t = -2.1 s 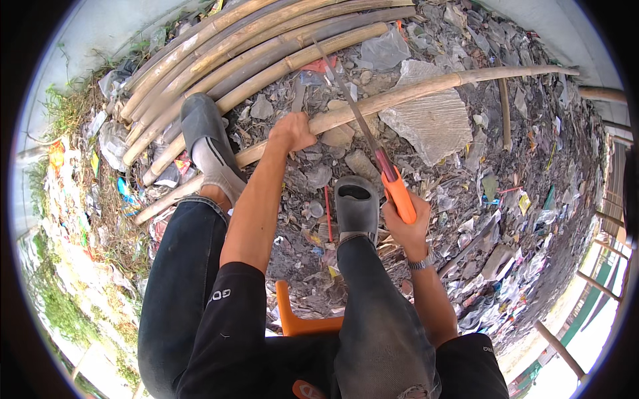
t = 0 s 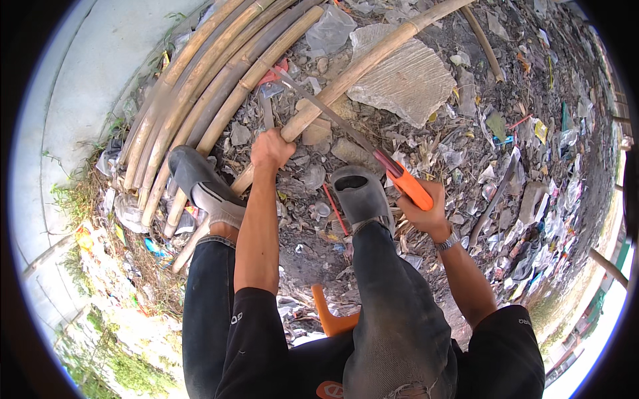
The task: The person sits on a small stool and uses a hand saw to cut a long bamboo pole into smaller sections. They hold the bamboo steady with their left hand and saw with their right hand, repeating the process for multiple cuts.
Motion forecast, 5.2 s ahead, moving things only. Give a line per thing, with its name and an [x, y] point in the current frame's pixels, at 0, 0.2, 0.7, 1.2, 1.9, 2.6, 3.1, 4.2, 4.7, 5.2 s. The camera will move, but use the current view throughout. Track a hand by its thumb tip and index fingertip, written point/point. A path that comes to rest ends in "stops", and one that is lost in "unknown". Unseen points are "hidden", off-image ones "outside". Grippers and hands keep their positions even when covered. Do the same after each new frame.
hand saw with orange handle: [377, 155] [380, 175] [383, 180] [398, 201] [358, 154] [391, 134] [382, 179] [376, 150] [419, 233] [359, 146]
right hand: [403, 197]/[403, 193] [402, 219]/[399, 209] [401, 222]/[397, 212] [407, 236]/[411, 233] [385, 201]/[390, 200] [421, 198]/[425, 195] [400, 226]/[406, 224] [401, 205]/[405, 204] [427, 267]/[431, 263] [390, 185]/[394, 181]

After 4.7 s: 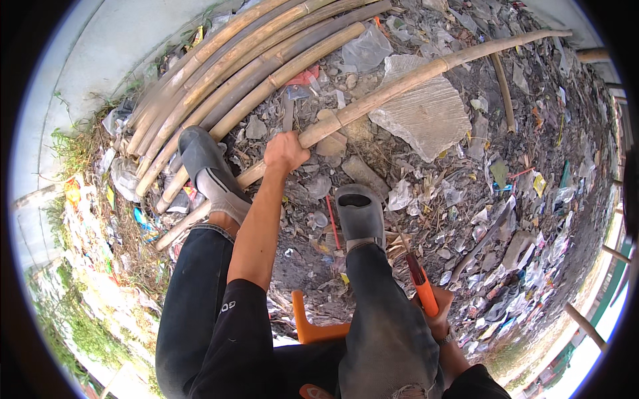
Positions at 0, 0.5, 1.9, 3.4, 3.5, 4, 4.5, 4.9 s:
hand saw with orange handle: [411, 259] [375, 167] [397, 192] [409, 211] [407, 208] [397, 213] [390, 188] [370, 148]
long bamboo pole: [361, 107] [365, 104] [371, 98] [389, 116] [388, 117] [385, 120] [385, 121] [391, 116]
left hand: [301, 150]/[296, 141] [301, 149]/[295, 140] [303, 150]/[293, 138] [332, 157]/[315, 145] [336, 156]/[317, 146] [337, 155]/[321, 148] [330, 153]/[320, 147] [331, 153]/[320, 146]
right hand: [413, 293]/[417, 290] [395, 210]/[400, 207] [408, 237]/[412, 238] [419, 258]/[422, 256] [417, 256]/[420, 256] [402, 263]/[407, 264] [397, 231]/[399, 228] [379, 195]/[386, 199]

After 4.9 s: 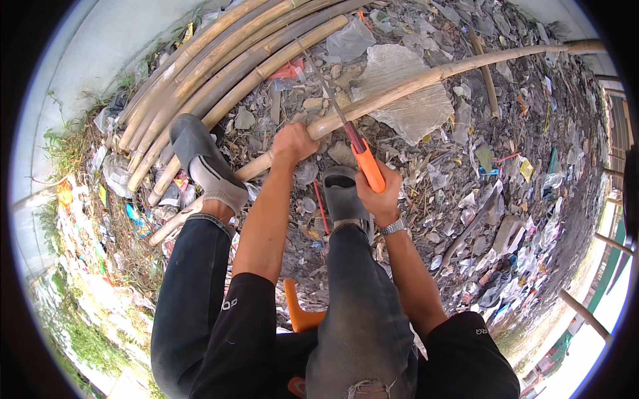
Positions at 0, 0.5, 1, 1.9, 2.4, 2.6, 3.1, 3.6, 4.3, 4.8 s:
hand saw with orange handle: [351, 132] [352, 130] [353, 118] [364, 147] [363, 152] [372, 185] [389, 206] [390, 228] [360, 160] [353, 157]
right hand: [362, 176]/[368, 180] [363, 178]/[369, 180] [361, 168]/[365, 169] [375, 186]/[381, 191] [372, 194]/[375, 193] [376, 225]/[379, 226] [394, 246]/[396, 244] [393, 263]/[395, 262] [371, 208]/[374, 207] [362, 203]/[368, 205]

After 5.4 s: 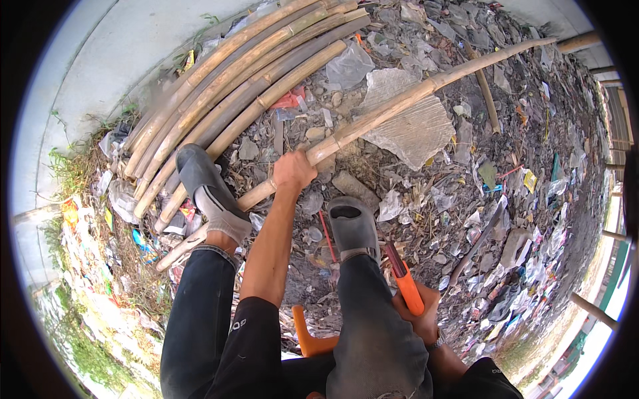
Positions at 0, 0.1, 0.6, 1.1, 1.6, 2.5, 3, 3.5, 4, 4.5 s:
hand saw with orange handle: [390, 249] [386, 226] [425, 170] [377, 200] [372, 181] [384, 193] [404, 258] [406, 237] [409, 135] [555, 32]
long bamboo pole: [364, 124] [360, 122] [358, 133] [367, 123] [367, 124] [366, 124] [362, 127] [361, 122] [326, 146] [358, 125]
right hand: [396, 291]/[400, 284] [389, 274]/[392, 269] [449, 244]/[453, 232] [389, 243]/[394, 245] [385, 224]/[389, 225] [396, 241]/[399, 238] [411, 297]/[415, 297] [424, 267]/[428, 266] [442, 158]/[435, 102] unknown

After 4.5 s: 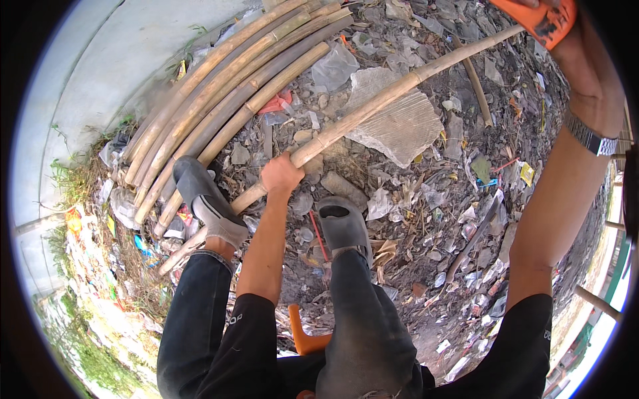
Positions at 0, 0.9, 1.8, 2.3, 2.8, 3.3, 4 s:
hand saw with orange handle: [539, 18] [386, 248] [477, 186] [492, 230] [448, 200] stops
long bamboo pole: [347, 124] [350, 118] [343, 116] [349, 131] [367, 131] [368, 129] [381, 125]
left hand: [301, 167]/[291, 159] [295, 165]/[290, 158] [292, 161]/[282, 153] [289, 184]/[284, 171] [279, 205]/[280, 198] [233, 214]/[243, 209] [235, 216]/[241, 222]

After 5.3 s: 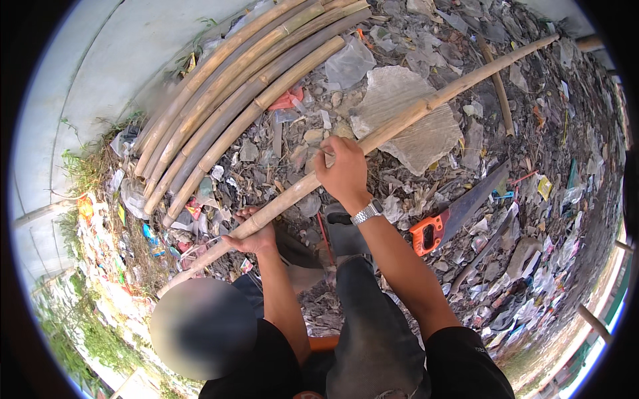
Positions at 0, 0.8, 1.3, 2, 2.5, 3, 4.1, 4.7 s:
long bamboo pole: [381, 135] [381, 137] [388, 134] [372, 131] [359, 134] [411, 122] [426, 110] [367, 122]
short bamboo section: hidden hidden hidden hidden hidden [221, 207] [283, 133] [283, 133]
cigarette: hidden hidden hidden [295, 134] [300, 121] hidden [386, 222] [404, 228]
left hand: [222, 235]/[238, 216] [216, 238]/[228, 242] [215, 246]/[226, 246] [167, 217]/[173, 217] [232, 216]/[198, 212] [274, 195]/[269, 177] [350, 183]/[340, 151] [191, 254]/[185, 243]
right hand: [331, 153]/[334, 149] [327, 144]/[325, 139] [325, 145]/[323, 141] [298, 141]/[293, 136] [296, 136]/[294, 131] [326, 186]/[315, 170] [386, 223]/[384, 217] [401, 228]/[399, 223]

